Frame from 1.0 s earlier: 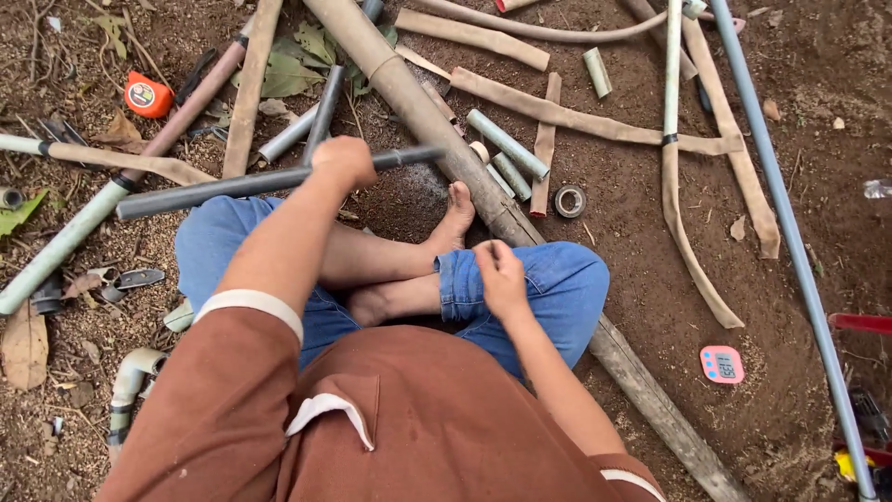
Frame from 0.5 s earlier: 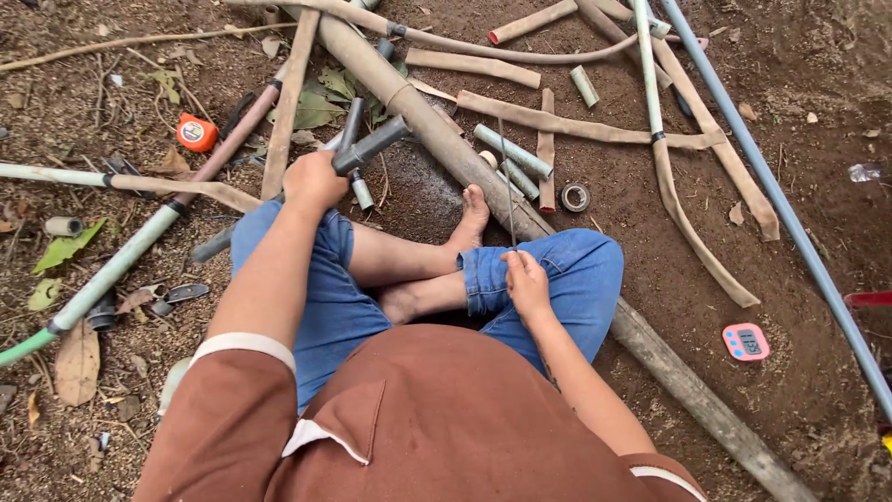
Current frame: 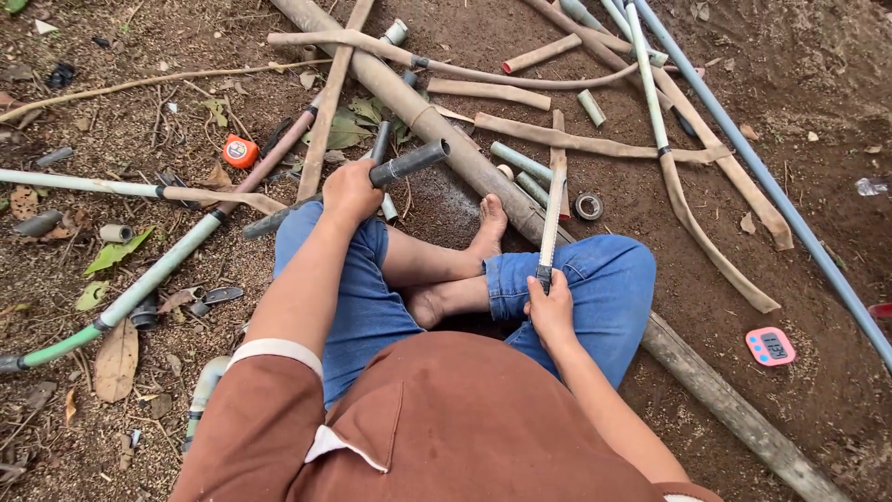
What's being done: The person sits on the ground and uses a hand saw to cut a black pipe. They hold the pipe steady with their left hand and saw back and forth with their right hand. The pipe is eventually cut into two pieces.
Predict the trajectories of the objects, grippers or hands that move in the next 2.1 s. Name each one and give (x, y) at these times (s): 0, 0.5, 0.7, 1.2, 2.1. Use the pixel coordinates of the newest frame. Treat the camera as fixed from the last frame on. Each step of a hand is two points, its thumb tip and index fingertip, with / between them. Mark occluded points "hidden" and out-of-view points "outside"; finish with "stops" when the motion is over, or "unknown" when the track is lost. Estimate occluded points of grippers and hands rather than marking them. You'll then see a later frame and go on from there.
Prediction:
long black pipe: (348, 187) (349, 180) (348, 181) (318, 205) (403, 204)
hand saw blade with taped handle: (552, 226) (551, 222) (563, 230) (566, 232) (492, 176)
left hand: (378, 186)/(375, 178) (376, 179)/(371, 168) (375, 178)/(368, 169) (401, 173)/(380, 164) (480, 201)/(465, 194)
right hand: (531, 280)/(534, 277) (533, 298)/(538, 285) (542, 306)/(546, 294) (550, 306)/(565, 279) (510, 235)/(509, 206)

